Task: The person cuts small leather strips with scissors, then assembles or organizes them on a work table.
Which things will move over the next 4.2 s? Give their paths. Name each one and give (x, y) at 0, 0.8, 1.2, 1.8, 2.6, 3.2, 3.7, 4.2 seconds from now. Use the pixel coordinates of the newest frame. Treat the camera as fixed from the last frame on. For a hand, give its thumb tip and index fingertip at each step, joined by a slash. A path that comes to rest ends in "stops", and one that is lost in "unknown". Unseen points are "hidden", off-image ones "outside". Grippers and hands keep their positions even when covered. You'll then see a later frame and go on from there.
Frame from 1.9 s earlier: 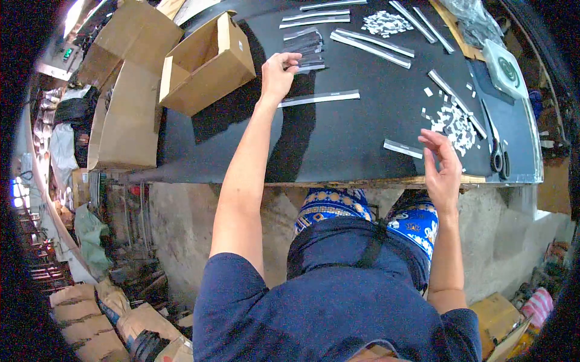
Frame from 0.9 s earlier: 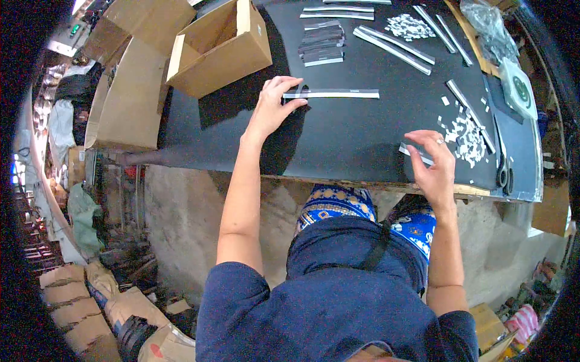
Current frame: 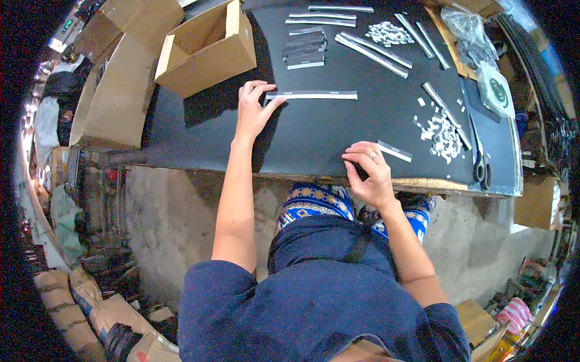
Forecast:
long black strip with white edge: (312, 95) (311, 96) (311, 95) (332, 112) stops
short black strip with white edge: (394, 151) (394, 151) (394, 151) (394, 151) (394, 151) (394, 151) (396, 151) (377, 134)
left hand: (280, 98)/(273, 87) (279, 98)/(280, 88) (279, 99)/(280, 87) (346, 114)/(348, 107) stops
right hand: (352, 163)/(350, 156) (340, 95)/(344, 86) (340, 97)/(344, 89) (368, 112)/(369, 107) (380, 120)/(390, 89) (390, 122)/(390, 95) (402, 160)/(409, 152) (386, 134)/(387, 130)

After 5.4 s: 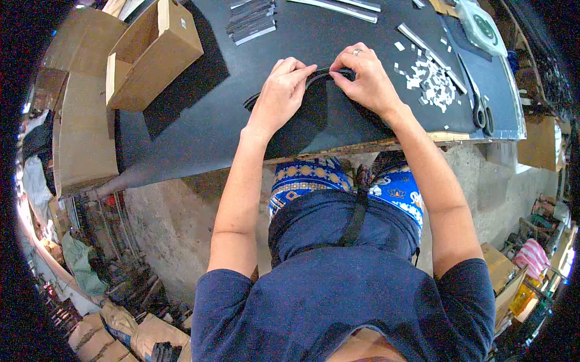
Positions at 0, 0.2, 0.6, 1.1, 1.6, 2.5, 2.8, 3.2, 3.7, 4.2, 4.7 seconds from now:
long black strip with white edge: (295, 81) (294, 81) (294, 82) (295, 83) (298, 81) (347, 93) (357, 85) (355, 84) (356, 83) (354, 86) (354, 89)
short black strip with white edge: (329, 72) (328, 72) (327, 72) (327, 72) (331, 72) (399, 92) (420, 75) (402, 69) (390, 64) (383, 65) (383, 69)
large black-handled scissors: (478, 103) (478, 103) (478, 103) (478, 103) (478, 103) (478, 103) (478, 103) (481, 114) (446, 122) (411, 109) (412, 105)
left hand: (304, 78)/(315, 66) (303, 79)/(314, 66) (312, 80)/(316, 67) (312, 78)/(316, 69) (312, 79)/(315, 71) (375, 88)/(370, 88) (387, 75)/(383, 76) (384, 71)/(383, 75) (384, 68)/(383, 72) (386, 69)/(384, 76) (389, 72)/(386, 77)

